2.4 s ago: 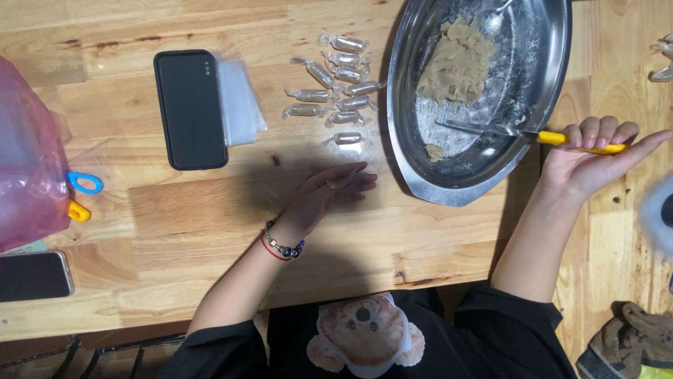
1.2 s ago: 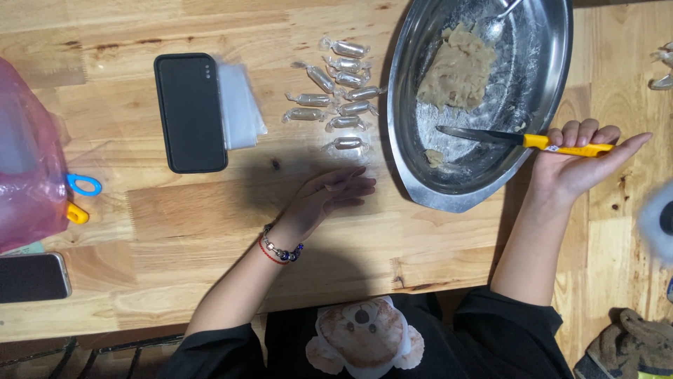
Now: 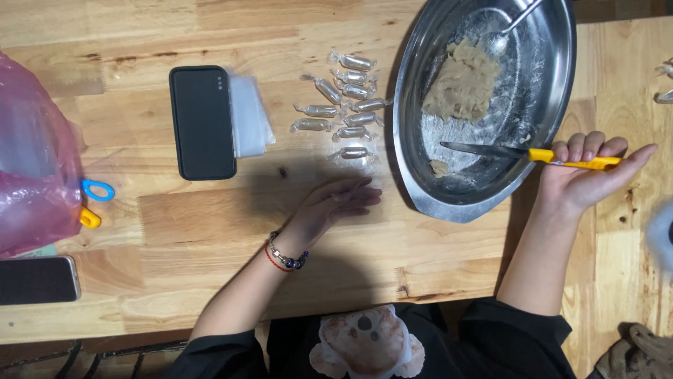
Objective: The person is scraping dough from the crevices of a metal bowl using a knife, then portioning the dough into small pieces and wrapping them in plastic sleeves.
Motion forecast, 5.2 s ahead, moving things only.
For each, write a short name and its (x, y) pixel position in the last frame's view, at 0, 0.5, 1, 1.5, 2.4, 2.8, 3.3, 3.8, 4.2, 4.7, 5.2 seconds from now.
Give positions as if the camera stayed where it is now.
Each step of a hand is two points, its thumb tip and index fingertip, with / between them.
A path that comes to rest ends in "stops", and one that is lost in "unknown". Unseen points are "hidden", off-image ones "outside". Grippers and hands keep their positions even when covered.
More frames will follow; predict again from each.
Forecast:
right hand: (650, 149)/(599, 156) (646, 148)/(598, 154) (633, 142)/(592, 157) (630, 141)/(590, 156) (633, 142)/(589, 155) (633, 145)/(590, 158) (633, 145)/(589, 159) (632, 146)/(590, 160) (624, 139)/(592, 158) (616, 133)/(597, 159) (617, 138)/(596, 163)

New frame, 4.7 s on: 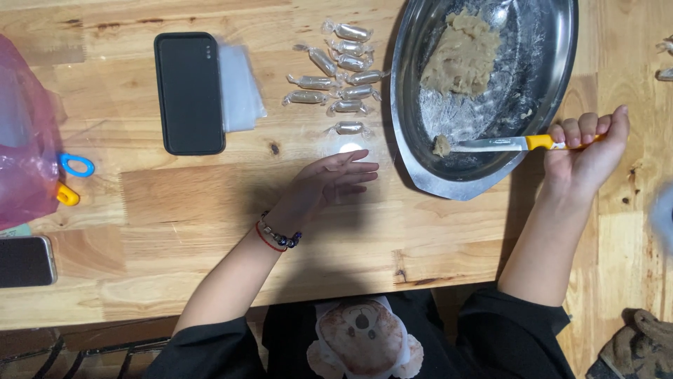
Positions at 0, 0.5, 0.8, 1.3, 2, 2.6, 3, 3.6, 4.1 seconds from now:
knife with yellow handle: (527, 143) (527, 146) (517, 149) (528, 139) (526, 140) (456, 170) (466, 183) (577, 128) (566, 99)
small piece of beige dough: (442, 145) (440, 146) (431, 155) (448, 134) (449, 138) (367, 197) (372, 198) (357, 188) (353, 181)
clear plastic wrapper sheet: (343, 179) (342, 179) (343, 179) (343, 179) (345, 182) (360, 201) (362, 202) (353, 192) (348, 187)
left hand: (349, 163)/(365, 152) (349, 165)/(365, 152) (349, 166)/(365, 152) (350, 163)/(368, 151) (340, 157)/(367, 151) (348, 168)/(382, 168) (354, 171)/(386, 177) (341, 160)/(372, 159) (332, 157)/(363, 152)
right hand: (619, 106)/(599, 134) (620, 113)/(598, 139) (605, 113)/(586, 139) (619, 118)/(598, 141) (614, 125)/(592, 149) (553, 136)/(524, 168) (573, 178)/(544, 191) (665, 152)/(646, 163) (660, 112)/(637, 108)

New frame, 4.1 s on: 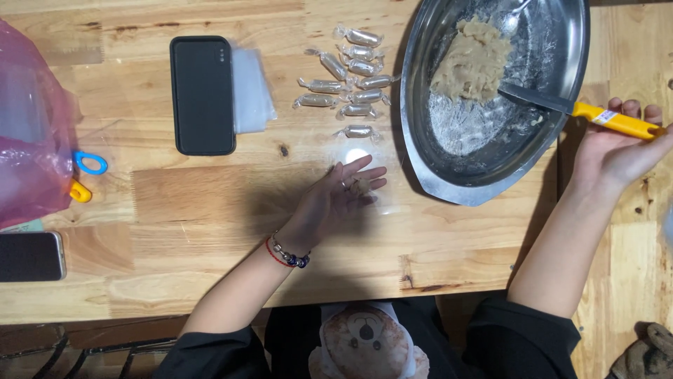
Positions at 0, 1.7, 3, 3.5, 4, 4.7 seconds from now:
knife with yellow handle: (576, 108) (578, 108) (440, 183) (433, 181) (443, 178) (584, 143)
small piece of beige dough: (360, 186) (328, 179) (334, 191) (336, 192) (339, 191) (341, 185)
clear plastic wrapper sheet: (355, 192) (323, 189) (333, 192) stops
left hand: (340, 161)/(371, 157) (302, 160)/(337, 150) (315, 167)/(352, 160) (315, 170)/(354, 167) (312, 165)/(351, 166) (309, 161)/(350, 159)
right hand: outside/(649, 118) outside (508, 167)/(500, 165) (498, 164)/(495, 161) (514, 164)/(510, 160) (650, 161)/(633, 172)

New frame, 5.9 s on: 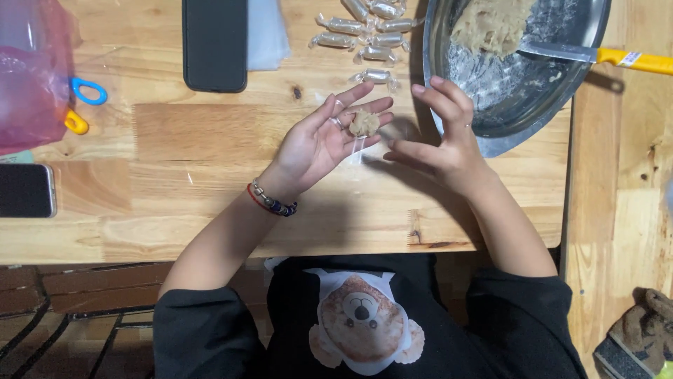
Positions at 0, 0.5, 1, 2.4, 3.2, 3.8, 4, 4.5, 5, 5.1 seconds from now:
knife with yellow handle: (599, 55) (599, 55) (599, 55) (599, 55) (565, 116) (462, 143) (469, 138) (484, 137) (468, 148) (460, 150)
small piece of beige dough: (364, 123) (364, 140) (371, 150) (354, 143) (361, 142) (361, 146) (362, 149) stops
clear plastic wrapper sheet: (360, 133) (363, 147) (366, 153) (351, 147) (356, 147) (356, 151) (356, 153) stops
left hand: (333, 96)/(372, 86) (333, 106)/(380, 113) (342, 118)/(388, 113) (331, 116)/(363, 110) (332, 119)/(365, 109) (337, 124)/(370, 111) (338, 124)/(372, 113) (334, 120)/(375, 115) (336, 118)/(377, 121) (336, 118)/(378, 122)
right hand: (385, 154)/(388, 144) (383, 166)/(388, 160) (391, 168)/(394, 163) outside (647, 122)/(631, 117) (529, 121)/(546, 130) (538, 113)/(554, 120) (557, 114)/(569, 117) (551, 151)/(561, 144) (545, 160)/(555, 148)

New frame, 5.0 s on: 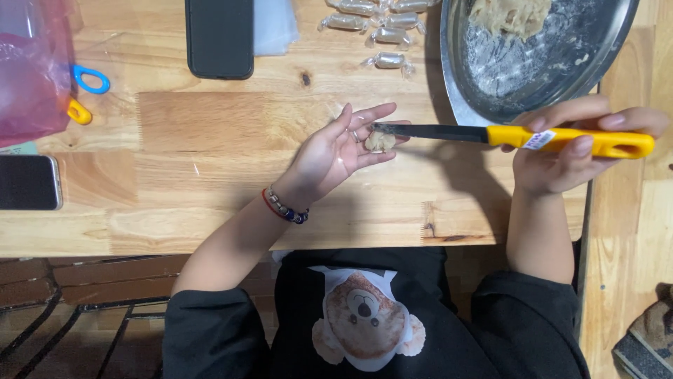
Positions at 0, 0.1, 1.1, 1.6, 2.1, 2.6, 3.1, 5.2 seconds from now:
knife with yellow handle: (494, 135) (485, 137) (523, 153) (536, 155) (530, 151) (539, 151) (642, 112) hidden
small piece of beige dough: (380, 141) (378, 142) (383, 142) (386, 141) (384, 139) (382, 137) (382, 135) (379, 124)
clear plastic wrapper sheet: (374, 144) (374, 145) (378, 145) (381, 143) (380, 141) (379, 139) (379, 139) (375, 128)
left hand: (351, 104)/(393, 108) (351, 104)/(395, 109) (352, 107)/(400, 107) (352, 108)/(401, 110) (352, 109)/(400, 108) (348, 107)/(398, 105) (345, 108)/(395, 102) (336, 95)/(385, 87)
right hand: (591, 137)/(602, 129) (584, 146)/(594, 134) (644, 170)/(618, 148) (645, 185)/(601, 154) (643, 174)/(600, 149) (647, 163)/(605, 146) outside unknown

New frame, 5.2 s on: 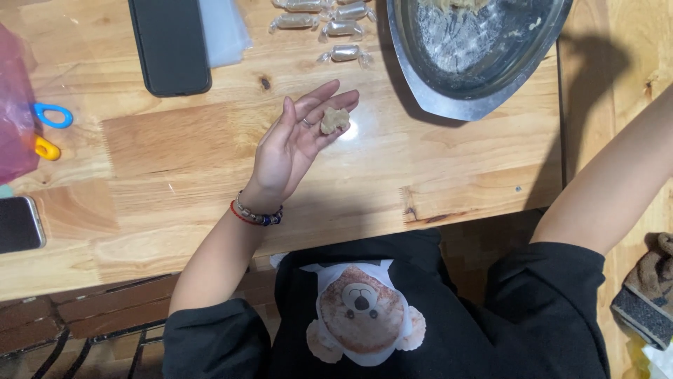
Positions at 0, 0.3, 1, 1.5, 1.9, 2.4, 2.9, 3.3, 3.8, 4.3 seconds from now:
small piece of beige dough: (334, 120) (336, 121) (339, 120) (343, 121) (353, 129) stops
clear plastic wrapper sheet: (331, 124) (334, 125) (336, 125) (335, 126) (345, 132) (340, 128) (346, 126) (350, 123) (340, 128) (341, 125)
left hand: (286, 98)/(335, 83) (289, 95)/(338, 85) (293, 93)/(342, 84) (302, 94)/(348, 86) (318, 102)/(360, 107) (356, 145)/(353, 96) (351, 123)/(352, 107) (346, 119)/(349, 112) (356, 136)/(347, 104) (343, 126)/(344, 114)

